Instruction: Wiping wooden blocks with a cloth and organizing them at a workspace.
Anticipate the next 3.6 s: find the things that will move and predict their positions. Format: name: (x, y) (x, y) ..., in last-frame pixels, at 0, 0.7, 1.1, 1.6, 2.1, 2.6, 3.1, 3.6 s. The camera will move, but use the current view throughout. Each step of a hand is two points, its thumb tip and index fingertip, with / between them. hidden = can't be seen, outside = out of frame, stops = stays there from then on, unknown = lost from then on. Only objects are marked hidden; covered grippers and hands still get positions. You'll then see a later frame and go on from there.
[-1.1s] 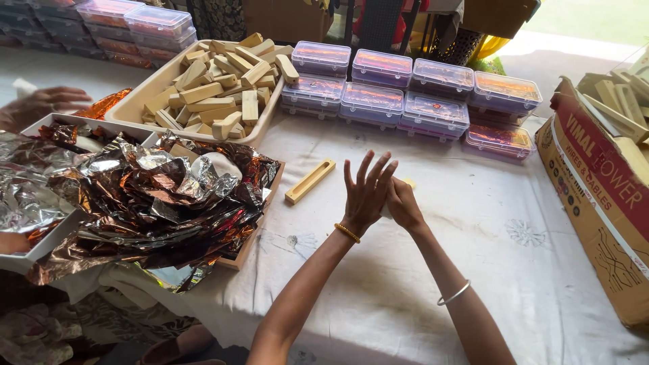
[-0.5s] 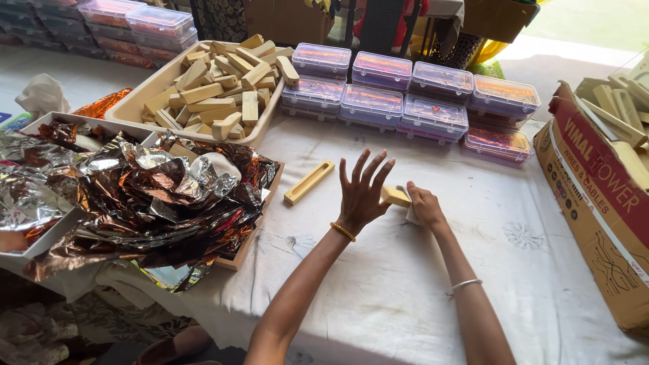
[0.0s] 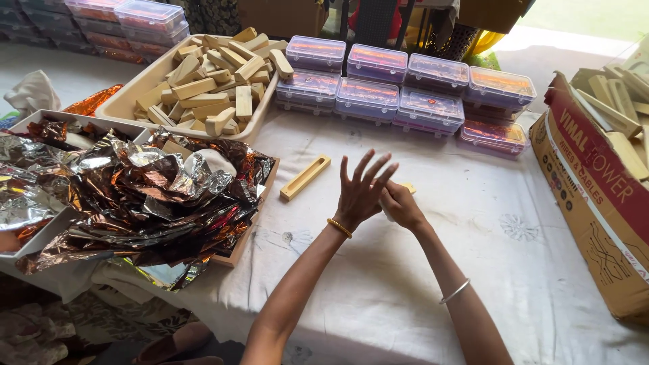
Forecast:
plain wooden block: (393, 192) (392, 194) (393, 196) (393, 189) (392, 188) (404, 188) (393, 187) (408, 175)
slotted wooden block: (305, 176) (305, 176) (305, 176) (305, 176) (305, 176) (305, 176) (309, 179) (395, 201)
small white cloth: (388, 213) (402, 213) (409, 214) (389, 208) (418, 202) (468, 198) stops
left hand: (398, 187)/(394, 162) (382, 190)/(396, 169) (390, 190)/(402, 176) (385, 185)/(383, 162) (367, 174)/(377, 162) (380, 186)/(384, 179) (315, 185)/(311, 168) (390, 184)/(375, 155)
right hand: (380, 184)/(373, 190) (374, 192)/(371, 198) (408, 180)/(404, 185) (385, 189)/(384, 172) (413, 198)/(410, 182) (411, 191)/(445, 157) (404, 200)/(414, 186) (419, 185)/(426, 177)

